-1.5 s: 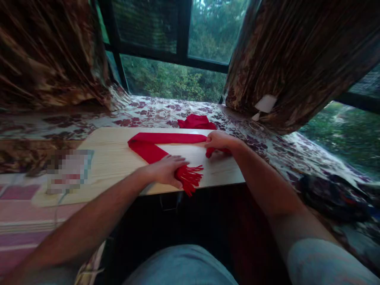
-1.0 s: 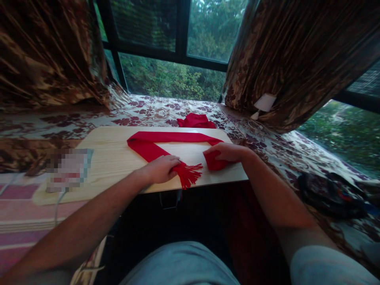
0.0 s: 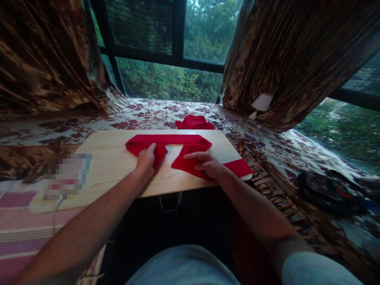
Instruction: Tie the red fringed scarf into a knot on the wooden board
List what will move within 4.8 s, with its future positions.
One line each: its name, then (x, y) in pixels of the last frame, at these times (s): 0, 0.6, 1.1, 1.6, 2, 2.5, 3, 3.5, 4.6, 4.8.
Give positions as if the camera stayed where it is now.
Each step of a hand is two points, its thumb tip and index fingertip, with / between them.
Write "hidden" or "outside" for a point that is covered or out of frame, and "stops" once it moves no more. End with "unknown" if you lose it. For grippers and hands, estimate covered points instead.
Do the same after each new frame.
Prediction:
red fringed scarf: (185, 142) (189, 150) (181, 151) (174, 158) (176, 157) (174, 155) (173, 158) (172, 160) (170, 153) (171, 154)
left hand: (155, 144)/(156, 144) (150, 137)/(151, 136) (166, 136)/(163, 141) (158, 161)/(149, 158) (154, 168)/(148, 169) (150, 163)/(146, 163) (153, 160)/(147, 166) (152, 160)/(147, 165) (149, 163)/(152, 163) (148, 162)/(152, 161)
right hand: (194, 171)/(183, 159) (179, 177)/(163, 160) (152, 179)/(139, 173) (169, 148)/(166, 149) (190, 137)/(188, 135) (198, 137)/(197, 135) (165, 158)/(174, 156) (166, 159)/(170, 158) (180, 150)/(179, 148) (184, 153)/(183, 151)

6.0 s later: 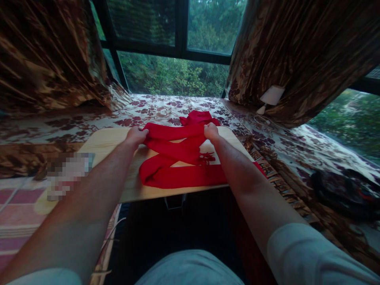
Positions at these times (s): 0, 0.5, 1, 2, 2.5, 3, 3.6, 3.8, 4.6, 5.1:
red fringed scarf: (179, 150) (180, 150) (178, 153) (182, 154) (181, 154) (181, 146) (187, 150) (185, 152) (189, 151) (188, 149)
left hand: (149, 132)/(146, 133) (158, 137)/(145, 130) (166, 146)/(164, 144) (167, 148)/(171, 151) (165, 142)/(170, 154) (166, 144)/(168, 150) (168, 151)/(168, 152) (168, 149)/(167, 153) stops
right hand: (205, 125)/(205, 128) (201, 131)/(202, 131) (186, 149)/(190, 148) (170, 195)/(168, 185) (164, 192)/(168, 192) (184, 135)/(186, 138) (199, 142)/(204, 144) (193, 149)/(197, 145) (213, 149)/(212, 150) (202, 140)/(206, 139)

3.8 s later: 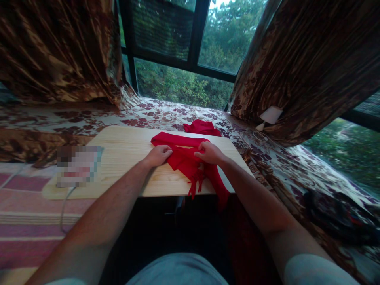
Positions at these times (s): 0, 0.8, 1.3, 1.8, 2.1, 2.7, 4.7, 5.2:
red fringed scarf: (189, 157) (193, 156) (192, 154) (189, 159) (190, 152) (194, 151) stops
left hand: (173, 152)/(172, 155) (174, 153)/(170, 157) (173, 154)/(170, 157) (177, 156)/(178, 153) (196, 164)/(196, 154) unknown
right hand: (196, 154)/(200, 152) (215, 157)/(214, 157) (205, 147)/(208, 147) (199, 152)/(203, 152) (199, 151)/(204, 152) (228, 162)/(227, 156) (231, 127)/(230, 127) (219, 142)/(224, 141)

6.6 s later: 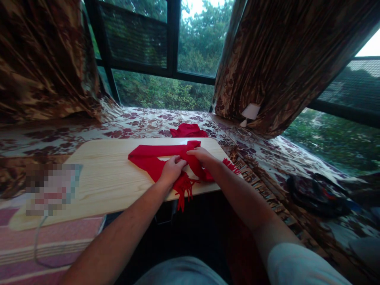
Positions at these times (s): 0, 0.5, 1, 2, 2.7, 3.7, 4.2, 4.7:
red fringed scarf: (183, 152) (182, 154) (167, 150) (162, 152) stops
left hand: (187, 160)/(185, 157) (196, 166)/(197, 164) (151, 150)/(150, 149) (125, 160)/(126, 156) (129, 156)/(131, 146) (131, 146)/(125, 149) (134, 145)/(130, 148) (147, 153)/(141, 146)
right hand: (187, 154)/(188, 156) (185, 138)/(188, 139) (179, 139)/(180, 144) (182, 154)/(183, 151) (182, 155)/(181, 152) (193, 146)/(188, 142) (193, 147)/(190, 143) (185, 150)/(184, 145)

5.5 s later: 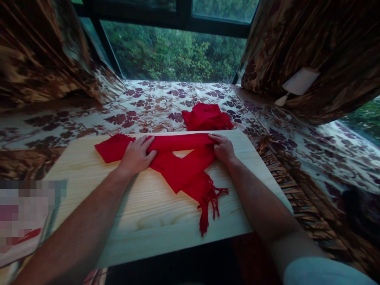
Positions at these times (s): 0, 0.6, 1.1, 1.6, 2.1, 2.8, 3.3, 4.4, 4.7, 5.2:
left hand: (154, 151)/(153, 138) (138, 155)/(131, 137) (111, 152)/(113, 142) (85, 142)/(76, 128) (119, 143)/(115, 129) (168, 166)/(172, 152) (175, 172)/(175, 157) (168, 167)/(170, 161) (162, 164)/(164, 163) (136, 154)/(138, 148)
right hand: (217, 144)/(208, 135) (217, 145)/(210, 135) (217, 144)/(211, 135) (217, 144)/(210, 136) (217, 145)/(211, 136) (197, 158)/(194, 147) unknown

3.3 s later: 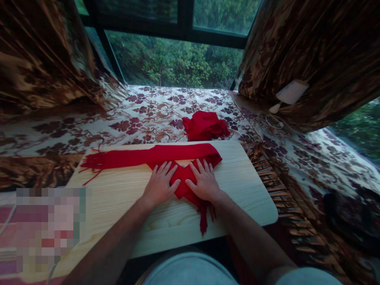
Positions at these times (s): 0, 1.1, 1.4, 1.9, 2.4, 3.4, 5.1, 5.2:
red fringed scarf: (178, 154) (181, 154) (181, 154) (177, 154) (183, 155) (188, 170) (185, 172) (185, 174)
left hand: (178, 180)/(178, 166) (173, 176)/(174, 169) (167, 173)/(169, 172) (144, 164)/(146, 158) (131, 157)/(130, 156) unknown

